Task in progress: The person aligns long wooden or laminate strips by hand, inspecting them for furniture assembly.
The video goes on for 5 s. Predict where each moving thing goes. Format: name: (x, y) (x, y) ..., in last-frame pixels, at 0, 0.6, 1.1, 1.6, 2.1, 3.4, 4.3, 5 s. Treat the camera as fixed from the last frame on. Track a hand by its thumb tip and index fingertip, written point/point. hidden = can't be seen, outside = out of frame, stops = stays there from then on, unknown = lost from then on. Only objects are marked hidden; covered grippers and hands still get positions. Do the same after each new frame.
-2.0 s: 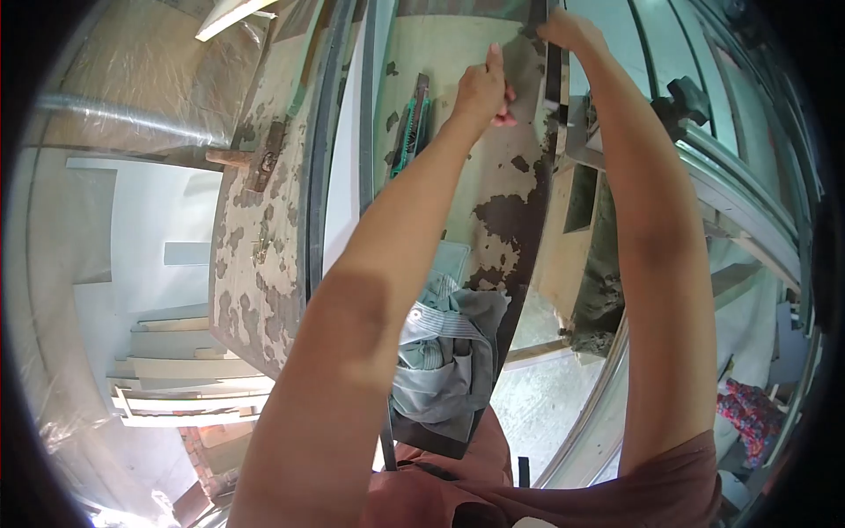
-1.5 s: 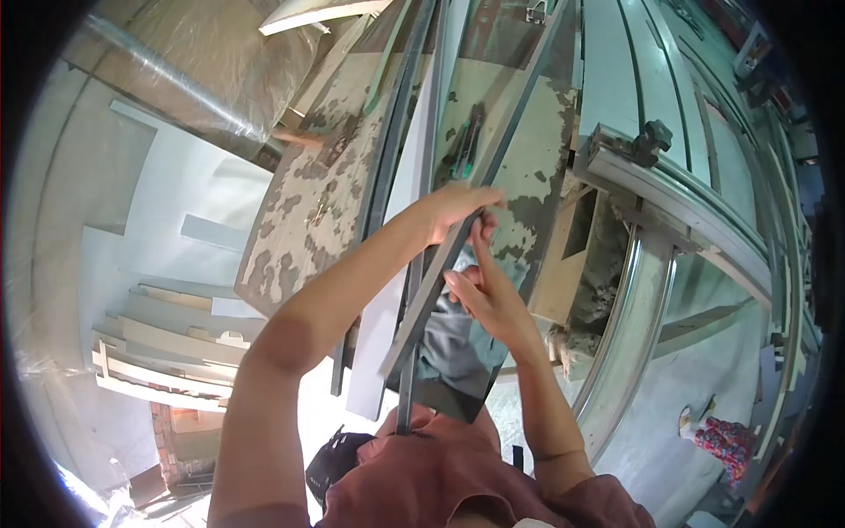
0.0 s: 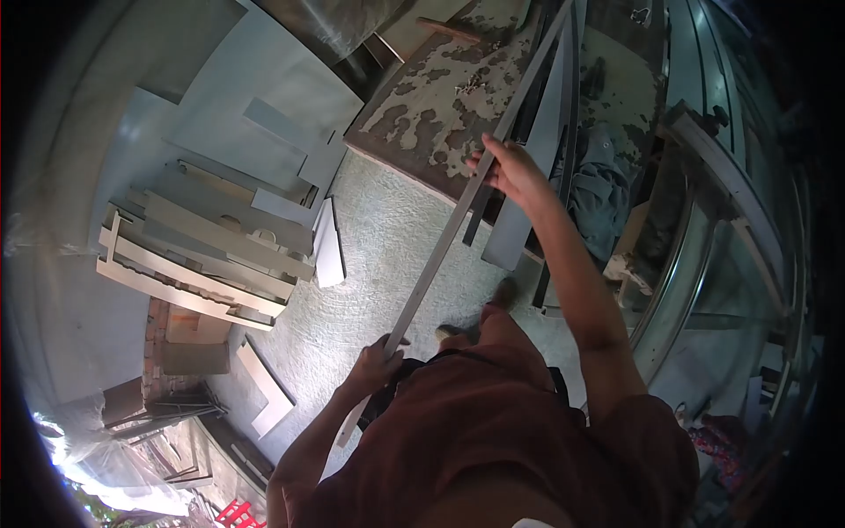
long light gray strip: (469, 198) (518, 181) (524, 175) (535, 133) (544, 113) stops
long dark gray strip: (514, 135) (514, 135) (507, 136) (481, 90) (464, 156) (488, 340) (469, 354) (456, 340)
left hand: (400, 352)/(402, 343) (522, 202)/(518, 202) (485, 201)/(460, 190) (439, 197)/(432, 206) (370, 400)/(364, 390) (293, 499)/(304, 506) (263, 483)/(273, 485) (247, 463)/(256, 463)
right hand: (486, 135)/(481, 143) (531, 197)/(542, 176) (504, 241)/(516, 210) (501, 240)/(494, 237) (518, 77)/(502, 94) (416, 416)/(411, 408) (449, 371)/(435, 376) (473, 319)/(458, 327)

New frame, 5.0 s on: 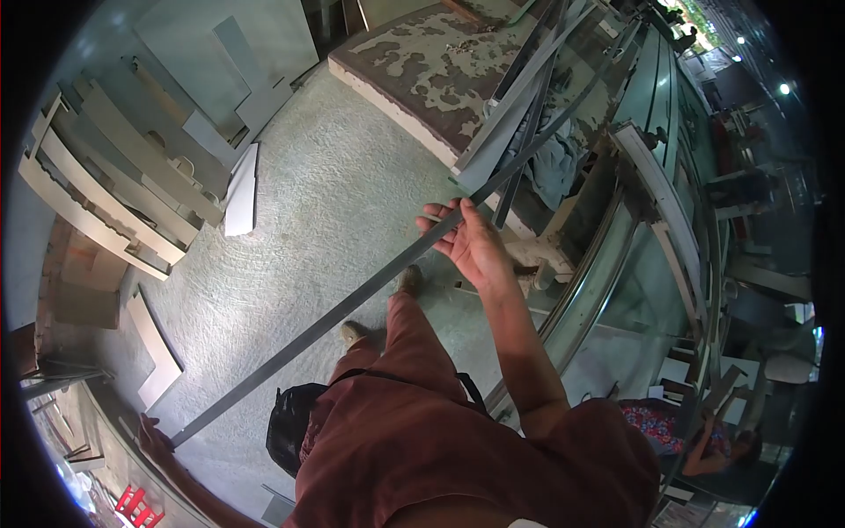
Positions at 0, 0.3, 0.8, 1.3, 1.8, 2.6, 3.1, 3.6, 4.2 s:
long dark gray strip: (430, 238) (438, 199) (461, 163) (486, 119) (527, 112) (588, 64) (592, 77) (609, 66) (614, 59)
left hand: (138, 417)/(149, 420) (116, 398)/(126, 399) (131, 342)/(147, 352) (195, 238)/(209, 256) (416, 192)/(410, 197) (539, 123)/(546, 137) (554, 127)/(559, 138) (589, 108)/(580, 115) (625, 108)/(602, 108)
right hand: (467, 201)/(449, 209) (471, 162)/(449, 176) (502, 130)/(487, 135) (543, 91)/(531, 93) (575, 92)/(575, 95) (553, 130)/(561, 123) (573, 112)/(580, 113) (577, 103)/(568, 105) (588, 80)/(582, 81)

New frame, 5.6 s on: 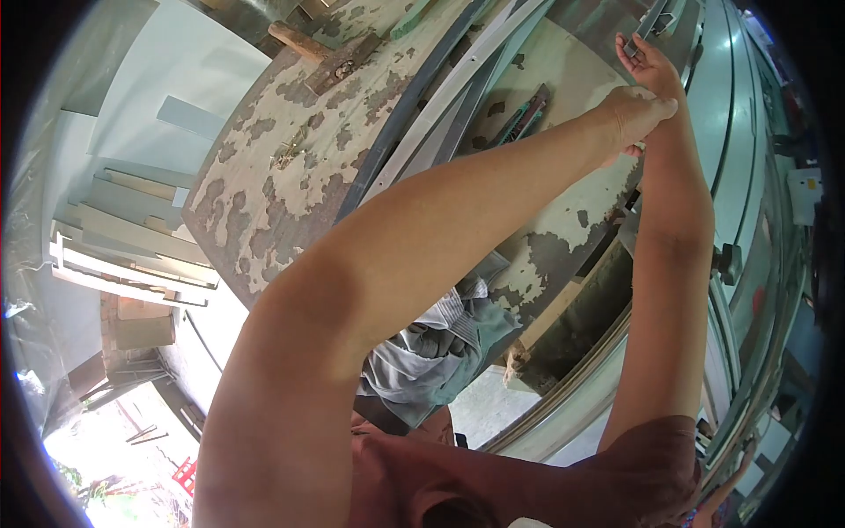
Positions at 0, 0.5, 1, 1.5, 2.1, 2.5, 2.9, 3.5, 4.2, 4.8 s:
long dark gray strip: (650, 21) (662, 29) (428, 253) (322, 355) (351, 380) (330, 343) (319, 322) (331, 293) (364, 235) (364, 235)
long dark gray strip: (407, 106) (407, 106) (407, 106) (407, 106) (407, 106) (407, 106) hidden hidden (410, 101) (381, 79)
left hand: (676, 107)/(660, 113) (542, 72)/(528, 93) (320, 391)/(342, 392) (220, 490)/(221, 488) (246, 495)/(237, 487) (254, 480)/(247, 472) (243, 478)/(240, 474) (254, 447)/(243, 436) (317, 236)/(317, 222) (307, 227)/(303, 228)
right hand: (635, 34)/(627, 38) (632, 81)/(618, 80) (256, 451)/(252, 432) (289, 463)/(296, 433) (237, 473)/(239, 464) (228, 440)/(231, 435) (257, 352)/(272, 327) (232, 423)/(216, 405) (282, 404)/(262, 388) (288, 409)/(266, 394)

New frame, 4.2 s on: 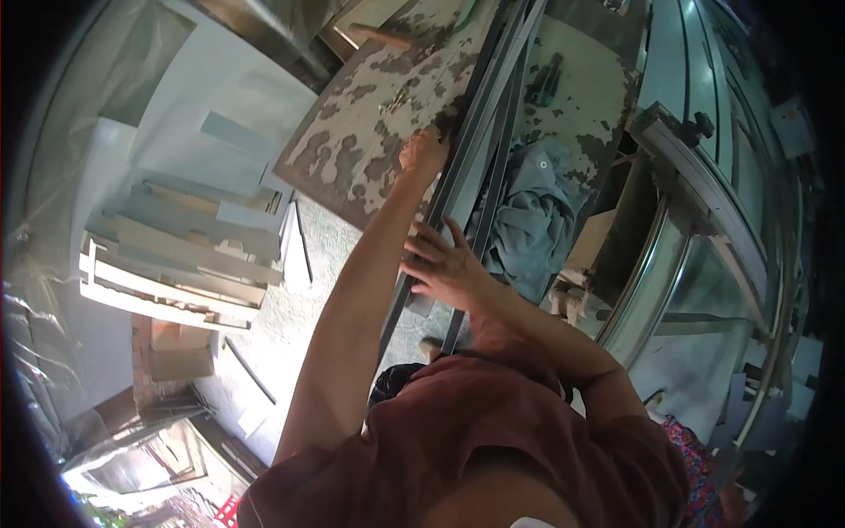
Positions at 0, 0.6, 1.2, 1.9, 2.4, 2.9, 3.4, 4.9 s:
long dark gray strip: (478, 69) (458, 54) (381, 196) (384, 275) (379, 289) (440, 278) (437, 275) (505, 200)
left hand: (444, 139)/(436, 137) (440, 128)/(430, 136) (317, 416)/(308, 414) (288, 499)/(298, 494) (282, 507)/(290, 504) (280, 498)/(283, 492) (253, 480)/(264, 476) (371, 364)/(386, 363)
right hand: (418, 291)/(405, 264) (424, 295)/(410, 268) (417, 233)/(407, 218) (345, 331)/(337, 329) (329, 382)/(320, 380) (364, 383)/(355, 376) (372, 356)/(358, 358) (559, 94)/(548, 103)

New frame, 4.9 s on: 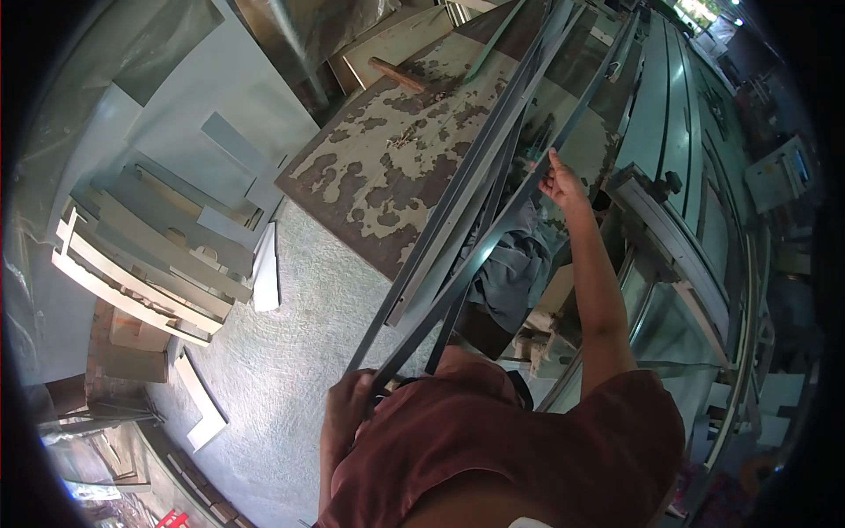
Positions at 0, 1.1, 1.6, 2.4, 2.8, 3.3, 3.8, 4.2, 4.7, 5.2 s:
long dark gray strip: (488, 242) (584, 134) (599, 102) (607, 77) (608, 74) (608, 71) (605, 67) (604, 67) (626, 47) (619, 97)
left hand: (365, 371)/(375, 374) (531, 189)/(542, 207) (561, 146)/(556, 162) (581, 90)/(568, 114) (592, 78)/(578, 99) (598, 69)/(587, 88) (603, 100)/(584, 98) (588, 154)/(587, 121) (587, 154)/(584, 119) (585, 87)/(575, 113)
right hand: (550, 151)/(539, 158) (566, 198)/(562, 190) (569, 151)/(560, 153) (583, 107)/(576, 109) (591, 92)/(586, 95) (595, 81)/(591, 84) (597, 73)/(595, 76) (599, 70)/(598, 72) (621, 55)/(615, 54) (591, 148)/(571, 145)

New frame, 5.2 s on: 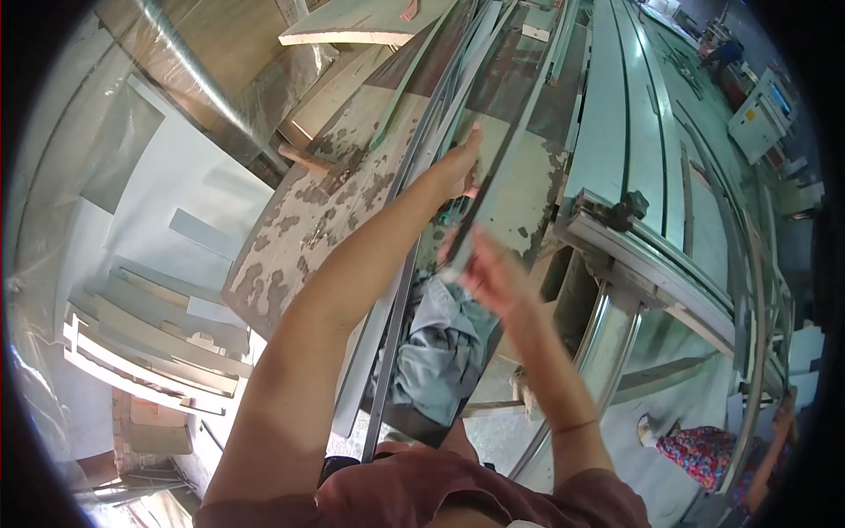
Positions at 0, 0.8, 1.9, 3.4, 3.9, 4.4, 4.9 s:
long dark gray strip: (515, 135) (289, 412) (312, 419) (343, 361) (355, 321) (356, 304) (356, 304)
thin green strip: (407, 77) (407, 77) (407, 77) (407, 77) (407, 77) (394, 88) (381, 105)
left hand: (481, 127)/(485, 159) outside/(242, 525) outside (296, 515)/(280, 505) (316, 393)/(303, 372) (280, 467)/(267, 456) (249, 448)/(246, 441)
right hand: (481, 226)/(457, 227) (307, 476)/(313, 450) (272, 482)/(286, 469) (334, 368)/(339, 351) (334, 197)/(345, 186) (363, 137)/(386, 135) (361, 164)/(365, 169)

